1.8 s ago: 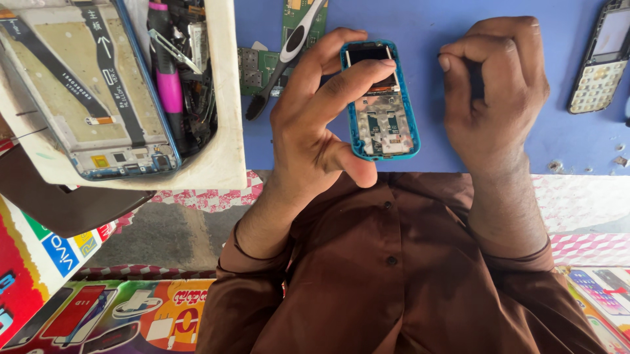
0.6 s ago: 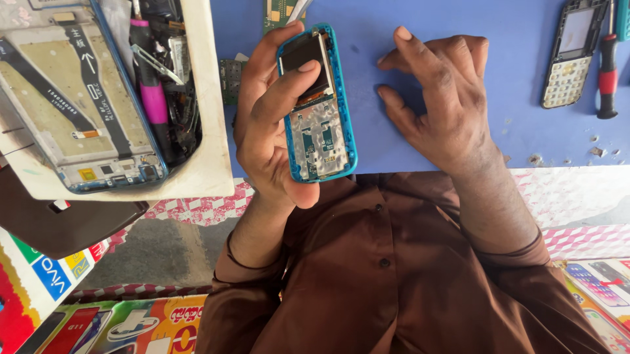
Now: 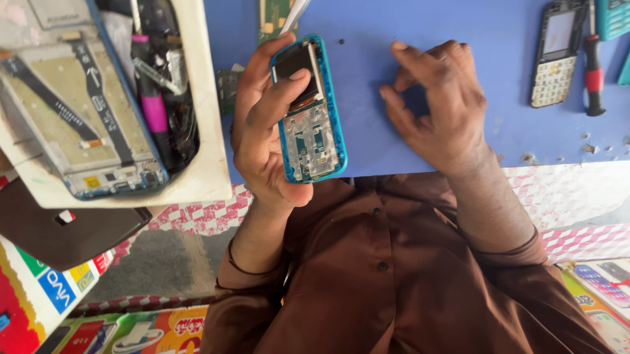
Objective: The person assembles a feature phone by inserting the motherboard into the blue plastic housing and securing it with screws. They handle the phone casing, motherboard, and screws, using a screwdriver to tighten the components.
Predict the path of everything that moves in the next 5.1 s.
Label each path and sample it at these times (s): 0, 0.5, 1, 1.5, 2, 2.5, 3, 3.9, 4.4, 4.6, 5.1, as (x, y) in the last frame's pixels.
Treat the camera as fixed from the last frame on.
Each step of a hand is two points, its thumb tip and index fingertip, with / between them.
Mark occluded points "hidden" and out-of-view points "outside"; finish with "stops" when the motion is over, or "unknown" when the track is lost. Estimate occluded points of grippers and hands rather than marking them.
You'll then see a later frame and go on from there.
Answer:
blue feature phone housing with motherboard: (308, 110) (390, 116) (467, 111) (469, 98) (462, 106) (498, 168) (462, 167) (456, 96) (466, 92) (464, 92) (478, 89)
red and black screwdriver: (593, 63) (593, 63) (593, 63) (598, 65) (595, 121) (530, 124) (485, 120) (549, 92) (541, 78) (539, 80) (559, 71)
left hand: (300, 201)/(306, 78) (414, 182)/(396, 92) (472, 178)/(472, 73) (467, 177)/(447, 40) (459, 184)/(439, 57) (461, 237)/(485, 109) (475, 232)/(482, 108) (451, 163)/(466, 68) (455, 147)/(463, 59) (451, 152)/(471, 55) (445, 145)/(479, 62)
right hand: (385, 82)/(402, 50) (572, 96)/(590, 82) (611, 99)/outside (601, 96)/(619, 83) (579, 129)/(585, 71) (496, 148)/(467, 146) (440, 153)/(426, 127) (470, 96)/(490, 62) (478, 93)/(504, 50) (476, 93)/(504, 52) (505, 80)/(522, 44)

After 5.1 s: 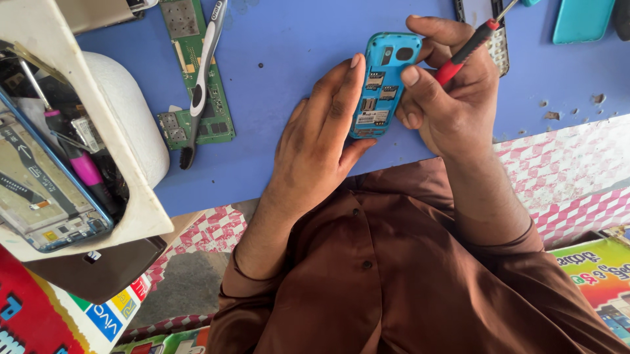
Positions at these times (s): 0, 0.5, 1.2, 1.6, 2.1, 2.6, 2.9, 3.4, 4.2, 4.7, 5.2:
blue feature phone housing with motherboard: (384, 86) (387, 82) (378, 97) (366, 119) (342, 106) (323, 82) (296, 88) (281, 77) (312, 64) (316, 64) (319, 55)
red and black screwdriver: (469, 48) (473, 48) (446, 78) (428, 123) outside outside outside outside outside outside outside
left hand: (377, 142)/(357, 67) (379, 141)/(362, 65) (401, 164)/(353, 57) (389, 141)/(360, 62) (365, 121)/(331, 50) (337, 100)/(311, 39) (284, 83)/(300, 50) (315, 124)/(229, 23) (343, 108)/outside (345, 114)/(291, 1) (348, 107)/outside
right hand: (409, 71)/(418, 31) (416, 66)/(422, 22) (391, 93)/(399, 43) (378, 127)/(396, 72) outside outside outside outside outside outside outside

